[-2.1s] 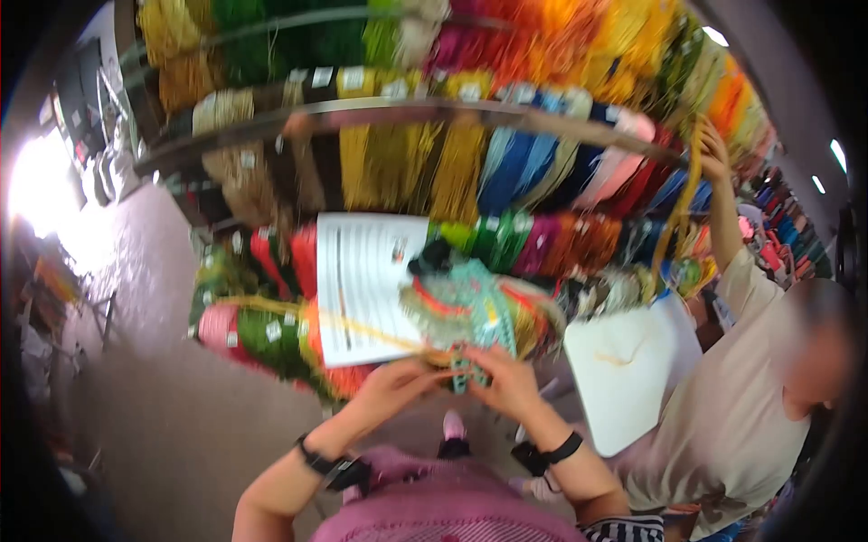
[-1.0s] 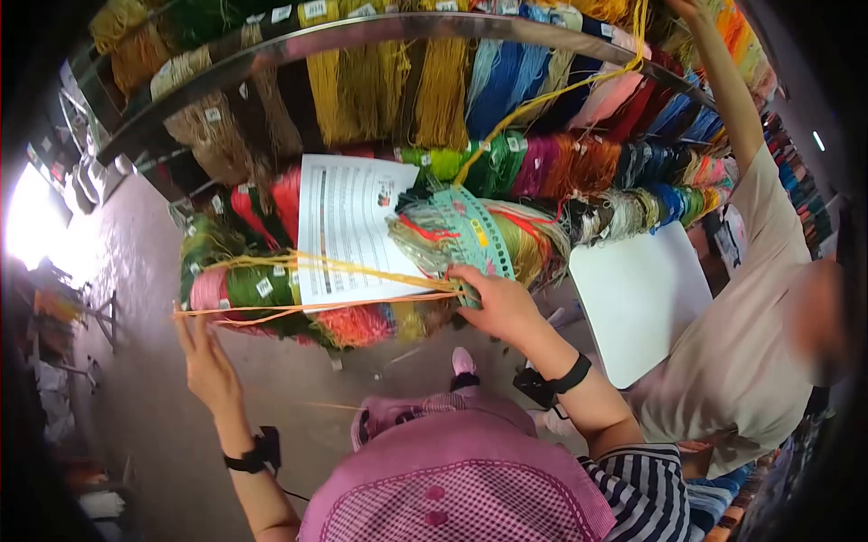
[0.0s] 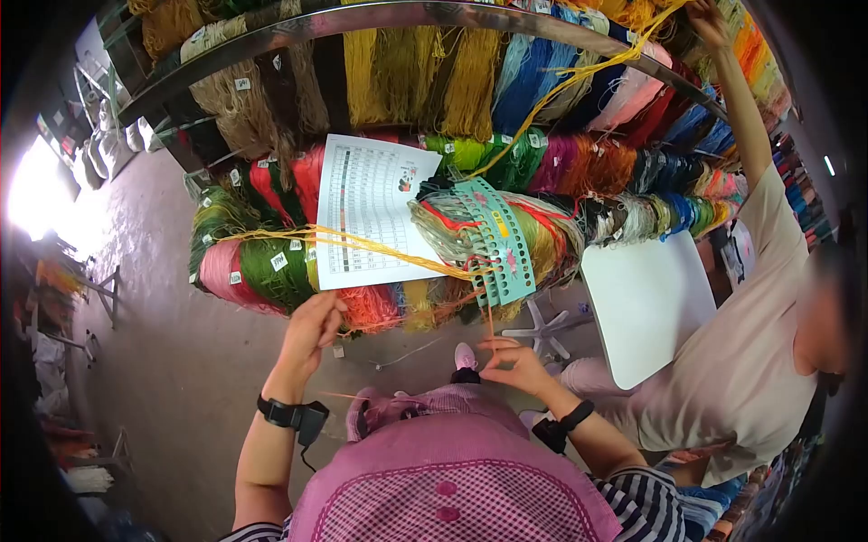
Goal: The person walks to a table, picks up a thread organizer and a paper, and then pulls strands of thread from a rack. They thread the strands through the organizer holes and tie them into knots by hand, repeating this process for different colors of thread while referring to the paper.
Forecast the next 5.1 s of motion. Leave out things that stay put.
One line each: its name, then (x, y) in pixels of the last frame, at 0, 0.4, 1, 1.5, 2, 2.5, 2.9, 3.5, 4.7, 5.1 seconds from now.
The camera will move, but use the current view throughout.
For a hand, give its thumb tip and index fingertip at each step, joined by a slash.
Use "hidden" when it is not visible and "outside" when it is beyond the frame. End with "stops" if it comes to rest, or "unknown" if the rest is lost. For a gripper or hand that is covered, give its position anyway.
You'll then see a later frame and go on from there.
teal thread organizer card: (499, 240) (499, 240) (499, 240) (506, 241) (503, 236) (492, 188) (496, 206) stops
printed color chart paper: (376, 211) (376, 211) (376, 211) (376, 211) (373, 189) (327, 230) stops
orange thread strand: (488, 318) (511, 314) (502, 338) (462, 276) (450, 284) (440, 254) hidden hidden hidden hidden
salmon thread strand: hidden hidden hidden hidden hidden hidden hidden outside (569, 79) (552, 232)
left hand: (328, 293)/(339, 308) (473, 279)/(473, 298) (471, 265)/(461, 289) (448, 281)/(451, 293) (311, 230)/(357, 252) (301, 305)/(308, 310) (315, 359)/(320, 379) (367, 350)/(375, 371) (410, 189)/(477, 175) (495, 269)/(528, 278)
right hand: (486, 376)/(486, 369) (532, 343)/(521, 352) (548, 389)/(539, 401) (518, 277)/(517, 271) (516, 265)/(513, 265) (508, 236)/(506, 218) (569, 167)/(574, 159) outside (514, 200)/(525, 183) (520, 331)/(516, 336)

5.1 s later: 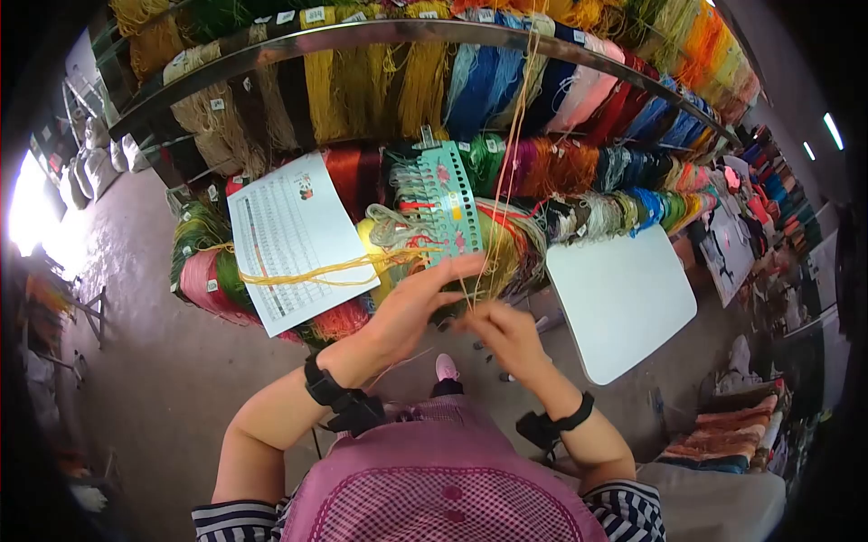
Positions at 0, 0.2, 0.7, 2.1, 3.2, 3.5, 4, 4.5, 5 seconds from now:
teal thread organizer card: (450, 202) (450, 202) (455, 207) (443, 190) (448, 218) (434, 237) (699, 244) (766, 265) (669, 282)
printed color chart paper: (297, 240) (297, 240) (297, 240) (297, 240) (294, 241) (296, 242) (276, 281) (659, 226) (589, 284)
salmon thread strand: (496, 224) (464, 385) (455, 270) (450, 251) (359, 274) (421, 279) (558, 289) hidden hidden
left hand: (439, 259)/(477, 269) (408, 315)/(419, 317) (446, 273)/(445, 265) (458, 262)/(450, 265) (259, 281)/(260, 283) (256, 287)/(246, 278) (233, 291)/(229, 272) (649, 220)/(648, 182) (574, 282)/(572, 274)
right hand: (473, 322)/(471, 327) (516, 415)/(523, 416) (480, 265)/(483, 258) (448, 260)/(443, 232) (459, 260)/(463, 257) (438, 241)/(436, 226) (706, 241)/(707, 231) (776, 268)/(775, 259) (669, 301)/(670, 289)

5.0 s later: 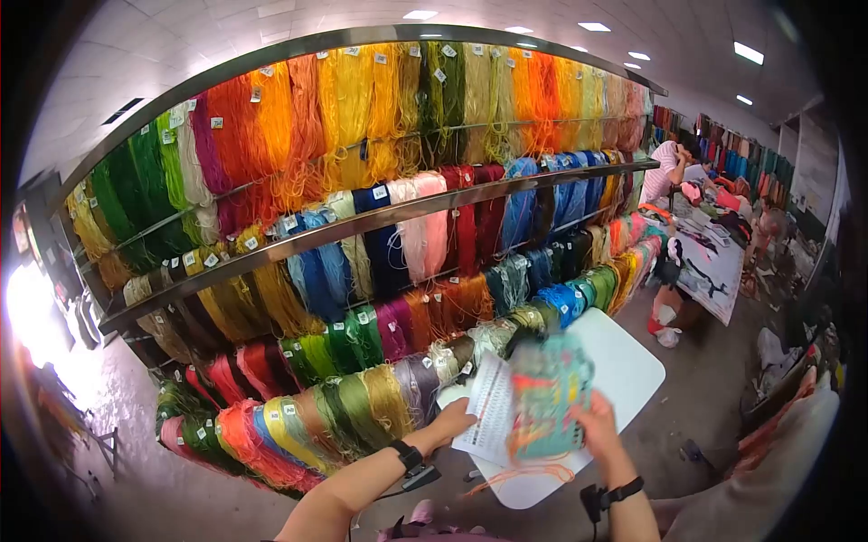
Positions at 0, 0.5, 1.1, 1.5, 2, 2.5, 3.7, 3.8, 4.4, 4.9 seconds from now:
teal thread organizer card: (553, 393) (536, 408) (593, 369) (545, 428) (547, 420) (550, 421) (543, 422) stops
printed color chart paper: (495, 413) (487, 412) (516, 400) (481, 439) stops
golden yellow thread strand: hidden hidden hidden hidden (398, 92) (397, 95) (479, 242) (469, 251) (428, 457) (428, 509)
left hand: (475, 416)/(477, 408) (472, 401)/(470, 397) (479, 410)/(475, 384) (481, 279)/(477, 280) (404, 73)/(396, 67) (399, 74)/(392, 81) (517, 382)/(523, 375) (505, 402)/(512, 393) (402, 483)/(399, 483) (318, 540)/(313, 541)
right hand: (571, 408)/(571, 394) (552, 413)/(554, 403) (606, 385)/(612, 373) (557, 438)/(558, 426) (586, 415)/(595, 405) (583, 414)/(592, 408) (515, 268)/(496, 265) (502, 245)/(483, 241) (471, 381)/(463, 386) (542, 430)/(536, 434)

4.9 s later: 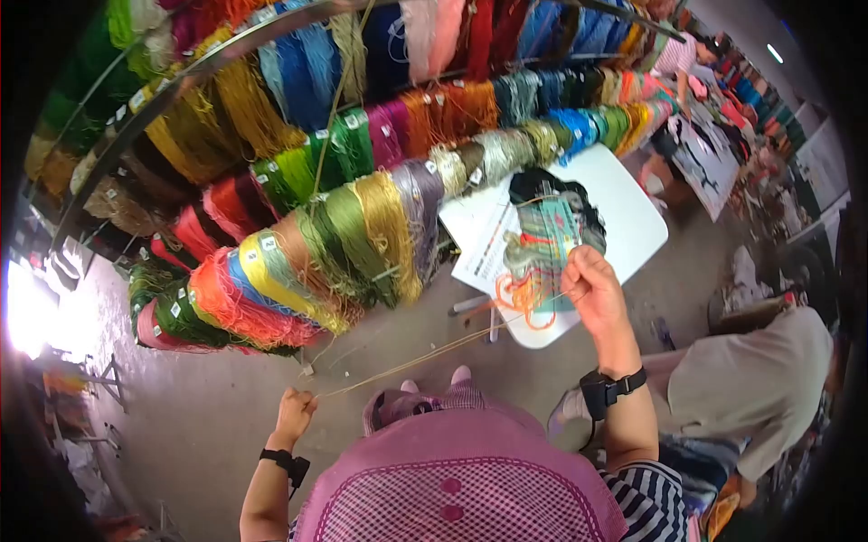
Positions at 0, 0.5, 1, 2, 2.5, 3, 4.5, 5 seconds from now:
golden yellow thread strand: (441, 350) (600, 412) (534, 330) (524, 278) (538, 289) (541, 299) (446, 321) (481, 377)
left hand: (317, 404)/(313, 407) (295, 438)/(291, 442) (494, 357)/(508, 357) (493, 267)/(501, 268) (535, 297)/(537, 301) (541, 300)/(542, 303) (430, 279)/(485, 292) (335, 306)/(345, 316)
right hand: (581, 253)/(573, 257) (747, 350)/(745, 352) (549, 353)/(550, 347) (560, 295)/(557, 292) (553, 299)/(554, 295) (542, 312)/(552, 296) (461, 328)/(467, 321) (629, 332)/(630, 334)

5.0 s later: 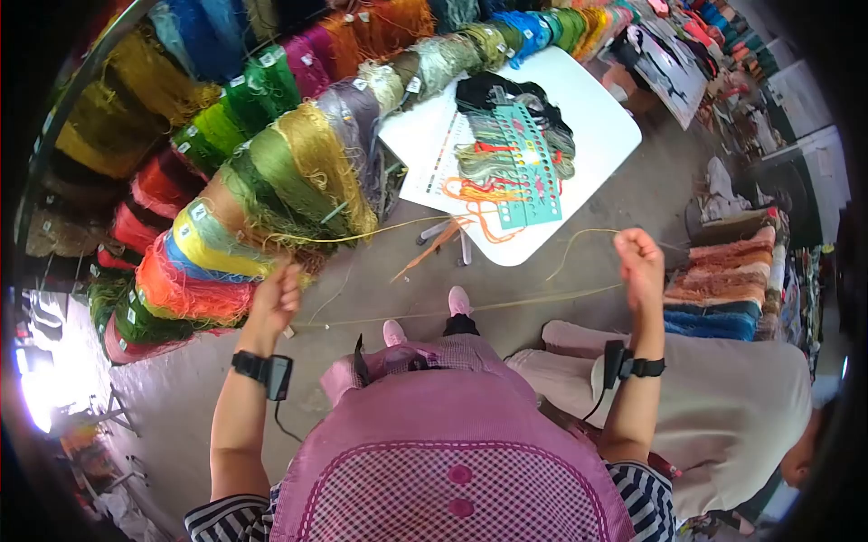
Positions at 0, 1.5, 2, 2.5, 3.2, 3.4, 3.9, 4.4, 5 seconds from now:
golden yellow thread strand: (454, 309) (522, 204) (518, 205) (520, 199) (395, 205) (394, 206) (429, 253) (566, 239) (545, 252)
left hand: (284, 260)/(296, 269) (514, 204)/(520, 211) (514, 205)/(517, 206) (496, 176)/(511, 179) (276, 194)/(275, 214) (309, 178)/(309, 201) (339, 218)/(368, 242) (542, 229)/(554, 215) (544, 246)/(535, 255)
right hand: (616, 240)/(618, 242) (546, 206)/(544, 204) (527, 219)/(534, 207) (526, 225)/(535, 204) (523, 224)/(536, 195) (454, 225)/(458, 207) (537, 248)/(539, 254) (601, 239)/(601, 241) (550, 254)/(555, 251)

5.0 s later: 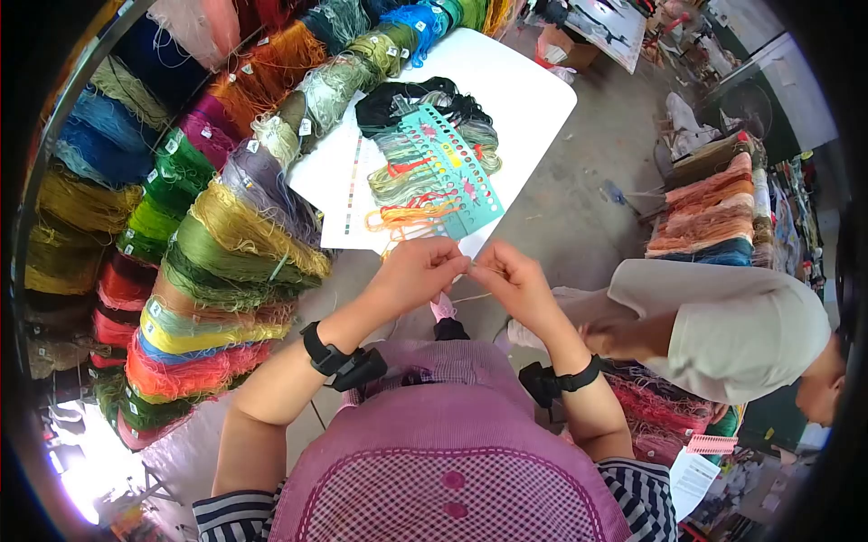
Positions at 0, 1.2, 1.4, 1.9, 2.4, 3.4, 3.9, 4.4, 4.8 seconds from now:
printed color chart paper: (369, 190) (369, 190) (369, 190) (369, 190) (369, 190) (360, 160) (348, 165) stops
golden yellow thread strand: (468, 271) (455, 224) (452, 223) (474, 229) (309, 249) hidden hidden hidden hidden
left hand: (465, 266)/(460, 276) (452, 219)/(456, 220) (441, 224)/(444, 225) (473, 236)/(469, 242) (210, 253)/(215, 271) (324, 187)/(331, 187) (327, 204)/(328, 180) (329, 208)/(320, 185) (331, 217)/(334, 193)
right hand: (473, 272)/(479, 267) (462, 239)/(467, 222) (463, 238)/(469, 218) (460, 234)/(472, 192) (461, 235)/(466, 196) (474, 169)/(478, 146) (475, 159)/(472, 141) (478, 161)/(479, 145) (476, 166)/(477, 124)

